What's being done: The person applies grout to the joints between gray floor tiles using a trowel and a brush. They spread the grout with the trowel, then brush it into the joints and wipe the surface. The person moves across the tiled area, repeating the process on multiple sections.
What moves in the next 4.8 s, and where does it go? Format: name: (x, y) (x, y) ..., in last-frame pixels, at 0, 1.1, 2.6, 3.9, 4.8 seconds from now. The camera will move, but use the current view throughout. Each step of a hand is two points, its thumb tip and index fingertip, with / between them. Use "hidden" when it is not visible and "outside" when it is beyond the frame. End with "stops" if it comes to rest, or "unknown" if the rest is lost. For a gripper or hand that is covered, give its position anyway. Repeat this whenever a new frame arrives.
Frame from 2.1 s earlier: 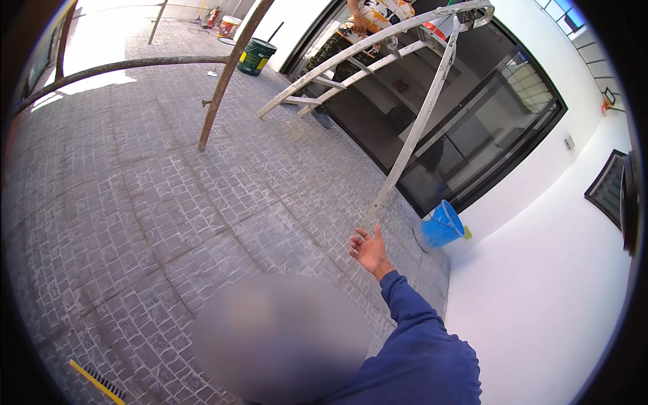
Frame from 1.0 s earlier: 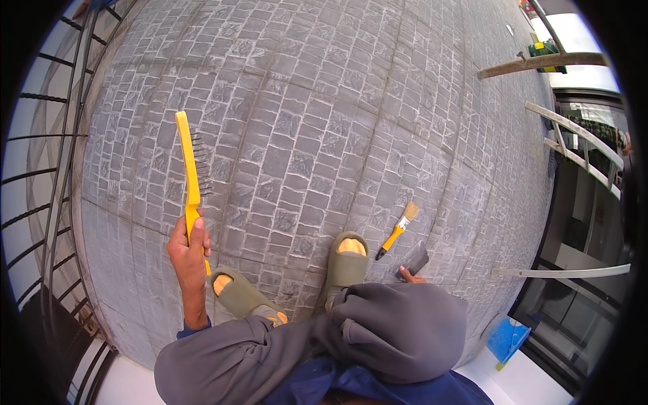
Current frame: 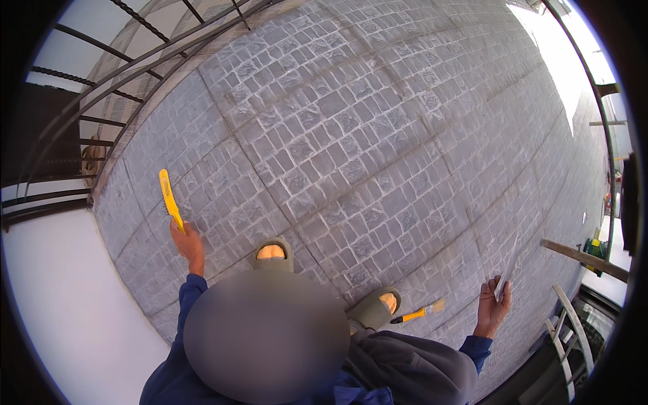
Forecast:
flat dark metal scraper trowel: (503, 280) (280, 152) (265, 125) (257, 127) (405, 137)
left hand: (186, 221)/(172, 218) (206, 130)/(191, 129) (208, 129)/(195, 127) (210, 129)/(196, 127) (205, 130)/(192, 131)
right hand: (508, 286)/(504, 280) (291, 154)/(299, 152) (254, 137)/(254, 136) (270, 120)/(270, 123) (404, 129)/(410, 134)

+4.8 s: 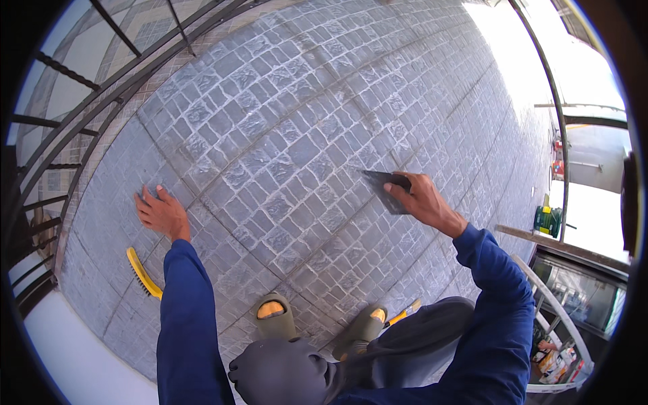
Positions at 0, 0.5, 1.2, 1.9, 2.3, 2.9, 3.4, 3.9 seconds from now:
flat dark metal scraper trowel: (388, 189) (406, 249) (406, 259) (317, 117) (304, 88) (286, 85) (307, 79) (290, 97)
left hand: (158, 187)/(143, 188) (338, 251)/(332, 224) (394, 283)/(408, 244) (324, 107)/(320, 109) (318, 64)/(310, 70) (306, 75)/(289, 70) (325, 73)/(316, 67) (301, 92)/(297, 86)
right hand: (389, 185)/(391, 184) (425, 242)/(411, 239) (427, 254)/(397, 249) (392, 274)/(365, 270) (347, 257)/(332, 264) (331, 258)/(339, 261) stops

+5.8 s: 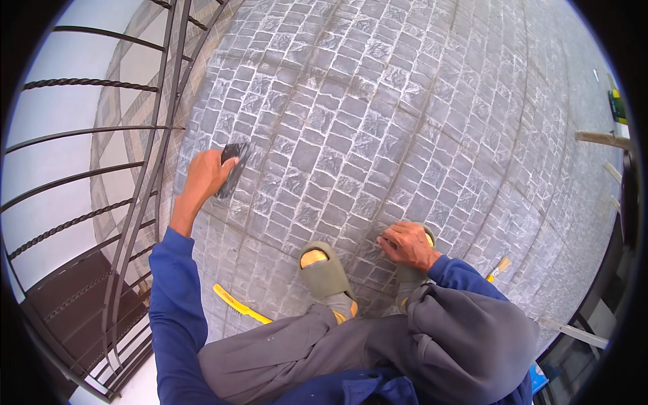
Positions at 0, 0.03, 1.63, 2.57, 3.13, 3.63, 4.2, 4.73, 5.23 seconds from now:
flat dark metal scraper trowel: (234, 169) (236, 159) (261, 120) (262, 123) (277, 98) (272, 105) (237, 168) (272, 99) (268, 123)
left hand: (234, 162)/(222, 168) (237, 152)/(224, 158) (265, 109)/(248, 111) (272, 102)/(270, 97) (289, 77)/(278, 76) (281, 79)/(277, 75) (238, 149)/(236, 141) (286, 80)/(272, 77) (278, 97)/(276, 92)

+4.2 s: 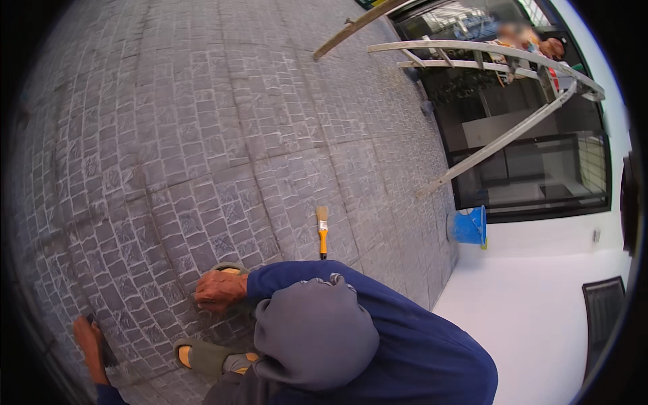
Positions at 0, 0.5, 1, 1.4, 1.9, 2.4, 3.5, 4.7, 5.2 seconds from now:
flat dark metal scraper trowel: (102, 340) (67, 275) (81, 294) (152, 393) (89, 349) (67, 262) outside (108, 342) outside
left hand: (89, 326)/(83, 322) (62, 253)/(56, 257) (70, 268)/(66, 265) (135, 371)/(133, 377) (84, 335)/(80, 342) (61, 237)/(54, 243) (147, 397)/(139, 399) (96, 319)/(92, 326) (150, 392)/(146, 395)

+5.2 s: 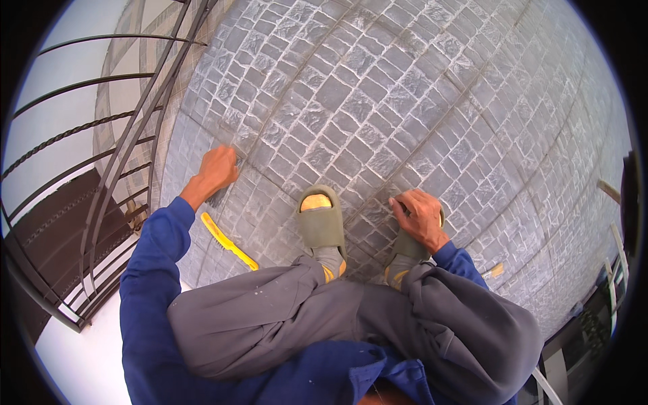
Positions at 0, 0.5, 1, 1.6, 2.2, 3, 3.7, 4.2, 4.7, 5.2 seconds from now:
flat dark metal scraper trowel: (222, 188) (297, 38) (317, 35) (226, 187) (268, 53) (307, 45) (218, 167) (317, 25) (315, 34) (317, 25)
left hand: (232, 168)/(224, 165) (313, 26)/(298, 22) (333, 12)/(331, 7) (241, 164)/(232, 163) (284, 39)/(270, 37) (322, 24)/(318, 17) (235, 148)/(222, 141) (335, 11)/(320, 2) (333, 19)/(323, 13) (334, 11)/(320, 9)

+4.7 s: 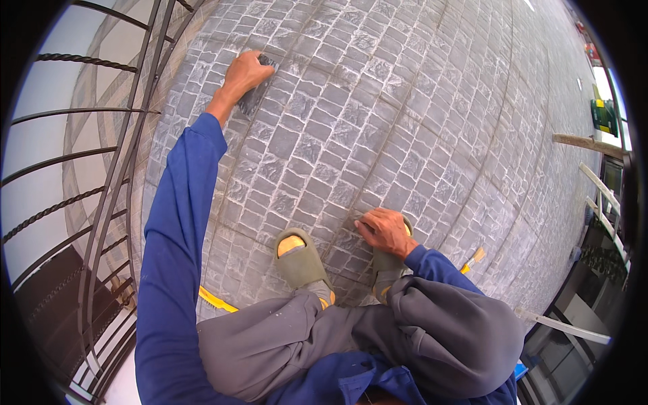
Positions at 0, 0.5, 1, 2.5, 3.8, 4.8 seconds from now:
flat dark metal scraper trowel: (256, 87) (257, 78) (265, 79) (234, 102) (179, 198) (159, 175)
left hand: (271, 70)/(261, 65) (270, 61)/(257, 62) (272, 61)/(265, 59) (246, 91)/(225, 92) (185, 187)/(176, 178) (159, 155)/(155, 162)
right hand: (358, 225)/(369, 227) (358, 225)/(368, 227) (358, 225)/(368, 227) (358, 223)/(368, 225) (378, 218)/(384, 220) (454, 279)/(457, 284)

